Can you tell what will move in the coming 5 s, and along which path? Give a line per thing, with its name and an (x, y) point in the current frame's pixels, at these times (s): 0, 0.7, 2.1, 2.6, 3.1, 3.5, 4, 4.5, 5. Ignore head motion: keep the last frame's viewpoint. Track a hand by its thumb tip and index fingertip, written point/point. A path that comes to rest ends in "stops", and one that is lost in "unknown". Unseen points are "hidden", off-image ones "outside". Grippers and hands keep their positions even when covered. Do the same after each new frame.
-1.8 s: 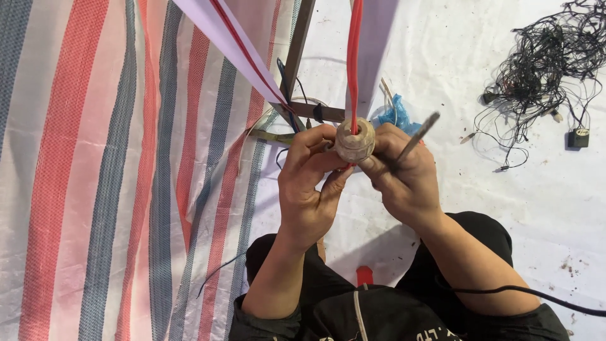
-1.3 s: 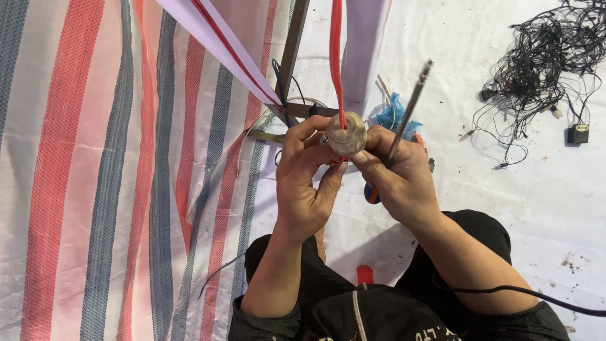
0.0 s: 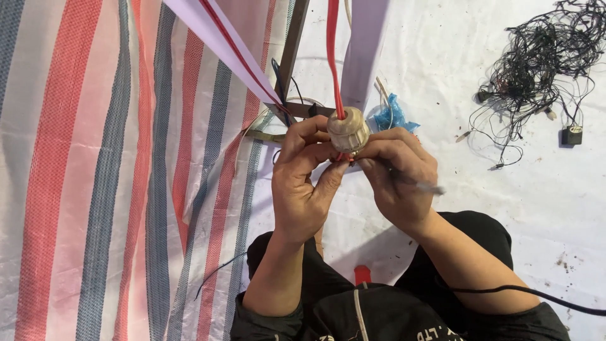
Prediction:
white lamp socket on red cord: (347, 135) (348, 132) (355, 142) (334, 130) (344, 133) (350, 131) (349, 137) stops
blue and orange screwdriver: (405, 179) (419, 209) (430, 158) (412, 174) (426, 218) (417, 223) (426, 217) (454, 211) (427, 207)
left hand: (348, 158)/(349, 153) (355, 159)/(354, 153) (358, 170)/(356, 166) (344, 164)/(343, 156) (353, 165)/(353, 152) (357, 174)/(356, 155) (358, 172)/(355, 157) (359, 167)/(360, 151) (361, 174)/(358, 156)
right hand: (359, 154)/(358, 151) (361, 161)/(363, 159) (367, 167)/(369, 168) (362, 176)/(367, 157) (367, 161)/(365, 162) (370, 162)/(368, 167) (371, 159)/(370, 166) (374, 160)/(374, 160) (377, 163)/(375, 160)

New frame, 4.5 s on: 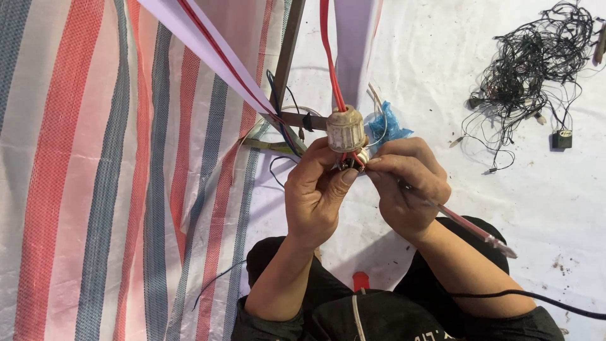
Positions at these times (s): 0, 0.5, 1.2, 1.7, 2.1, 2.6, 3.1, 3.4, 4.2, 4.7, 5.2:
white lamp socket on red cord: (346, 137) (349, 141) (346, 153) (330, 139) (322, 130) (333, 134) (334, 137) (330, 132) (312, 121) stops
blue and orange screwdriver: (447, 211) (421, 208) (397, 147) (401, 146) (412, 187) (427, 196) (402, 221) (399, 174) (422, 148) (415, 173) (410, 175)
left hand: (354, 170)/(355, 154) (357, 176)/(354, 159) (351, 166)/(350, 161) (346, 164)/(342, 153) (335, 165)/(334, 150) (341, 166)/(341, 154) (347, 166)/(341, 156) (339, 162)/(336, 152) (308, 164)/(307, 128) (317, 164)/(320, 135) (320, 161)/(316, 131)
right hand: (369, 163)/(369, 163) (372, 165)/(370, 162) (359, 163)/(360, 167) (356, 164)/(354, 167) (355, 172)/(362, 155) (362, 165)/(362, 158) (361, 158)/(358, 158) (361, 164)/(360, 149) (408, 161)/(397, 135) (372, 165)/(352, 145) (371, 169)/(347, 144)

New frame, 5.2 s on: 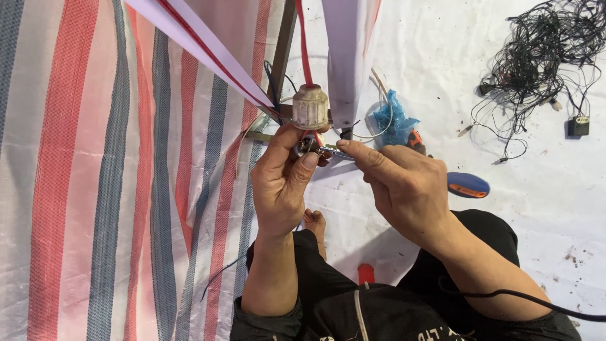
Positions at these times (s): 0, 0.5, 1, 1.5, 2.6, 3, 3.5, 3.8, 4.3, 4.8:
white lamp socket on red cord: (310, 116) (305, 116) (308, 111) (290, 115) (309, 121) (314, 120) (313, 120) (324, 122) (328, 129) (329, 124)
blue and orange screwdriver: (409, 170) (383, 178) (411, 181) (413, 176) (403, 182) (403, 181) (398, 174) (398, 175) (393, 186) (402, 188)
left hand: (316, 158)/(311, 127) (315, 154)/(309, 126) (314, 151)/(310, 119) (294, 154)/(297, 121) (323, 163)/(312, 134) (327, 162)/(316, 135) (332, 161)/(315, 133) (342, 159)/(326, 133) (347, 155)/(333, 140) (352, 162)/(333, 137)
right hand: (370, 164)/(344, 140) (357, 174)/(332, 150) (369, 164)/(340, 139) (365, 173)/(339, 166) (365, 165)/(340, 142) (363, 165)/(339, 142) (356, 163)/(354, 146) (353, 153)/(351, 143) (357, 148)/(356, 144) (359, 150)/(362, 143)

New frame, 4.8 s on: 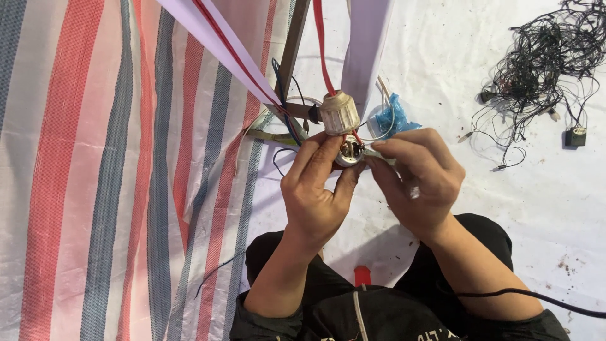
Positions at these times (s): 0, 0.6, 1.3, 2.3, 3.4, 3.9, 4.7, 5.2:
white lamp socket on red cord: (341, 120) (347, 129) (350, 131) (342, 121) (351, 134) (358, 126) (355, 126) (318, 116)
blue and orange screwdriver: (413, 188) (414, 192) (408, 186) (419, 179) (430, 170) (418, 155) (425, 175) (459, 138)
left hand: (362, 159)/(345, 133) (366, 184)/(350, 140) (366, 181)/(355, 141) (363, 169)/(348, 134) (368, 174)/(358, 144) (370, 182)/(364, 147) (359, 179)/(359, 140) (298, 155)/(321, 120)
right hand: (370, 147)/(374, 141) (365, 157)/(361, 156) (366, 154)/(367, 157) (371, 159)/(367, 157) (363, 167)/(372, 154) (379, 149)/(376, 155) (363, 163)/(368, 156) (468, 130)/(490, 94)

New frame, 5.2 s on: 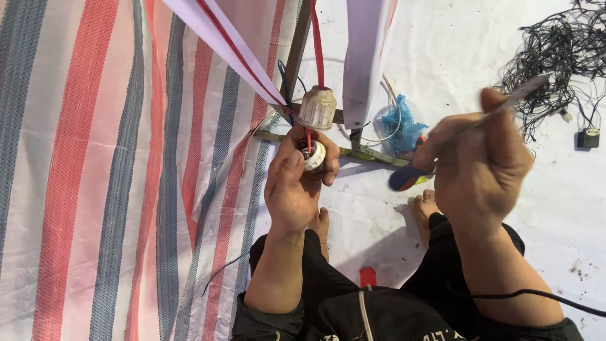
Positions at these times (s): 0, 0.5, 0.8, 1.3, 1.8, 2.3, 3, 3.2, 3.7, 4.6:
white lamp socket on red cord: (316, 116) (316, 115) (318, 119) (320, 122) (319, 122) (321, 125) (318, 126) (319, 126) (304, 120) (280, 114)
blue and orange screwdriver: (454, 135) (409, 174) (404, 181) (403, 181) (405, 178) (403, 181) (401, 182) (400, 183) (411, 184) (427, 186)
left hand: (297, 154)/(319, 120) (309, 169)/(318, 119) (318, 176)/(325, 131) (318, 178)/(325, 133) (318, 178)/(323, 132) (321, 181)/(326, 136) (319, 180)/(323, 134) (319, 180)/(322, 133) (316, 166)/(317, 136) (294, 158)/(281, 125)
right hand: (464, 127)/(483, 91) (374, 175)/(354, 144) (373, 185)/(344, 155) (372, 188)/(340, 156) (374, 182)/(348, 153) (371, 186)/(341, 155) (367, 187)/(339, 158) (367, 188)/(337, 158) (406, 161)/(397, 147) (414, 181)/(421, 173)

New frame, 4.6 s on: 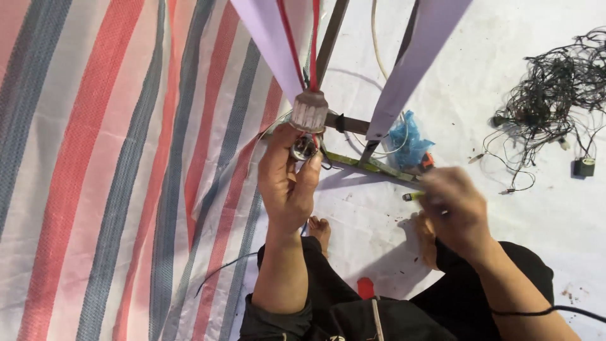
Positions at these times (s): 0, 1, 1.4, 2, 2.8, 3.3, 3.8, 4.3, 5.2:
white lamp socket on red cord: (309, 117) (317, 120) (315, 119) (298, 115) (296, 113) (300, 117) (301, 117) (310, 117) (302, 119)
blue and orange screwdriver: (437, 202) (397, 180) (399, 182) (390, 179) (390, 178) (390, 184) (391, 182) (385, 190) (373, 210)
left hand: (318, 162)/(309, 127) (322, 163)/(314, 129) (319, 159)/(310, 125) (305, 154)/(296, 124) (302, 153)/(294, 122) (304, 154)/(295, 124) (305, 154)/(296, 125) (310, 154)/(304, 125) (303, 151)/(298, 125)
right hand: (424, 196)/(433, 188) (405, 194)/(401, 175) (404, 197)/(422, 181) (406, 201)/(415, 182) (412, 197)/(407, 178) (407, 209)/(407, 191) (413, 203)/(405, 176) (407, 219)/(395, 191) (403, 226)/(374, 207)

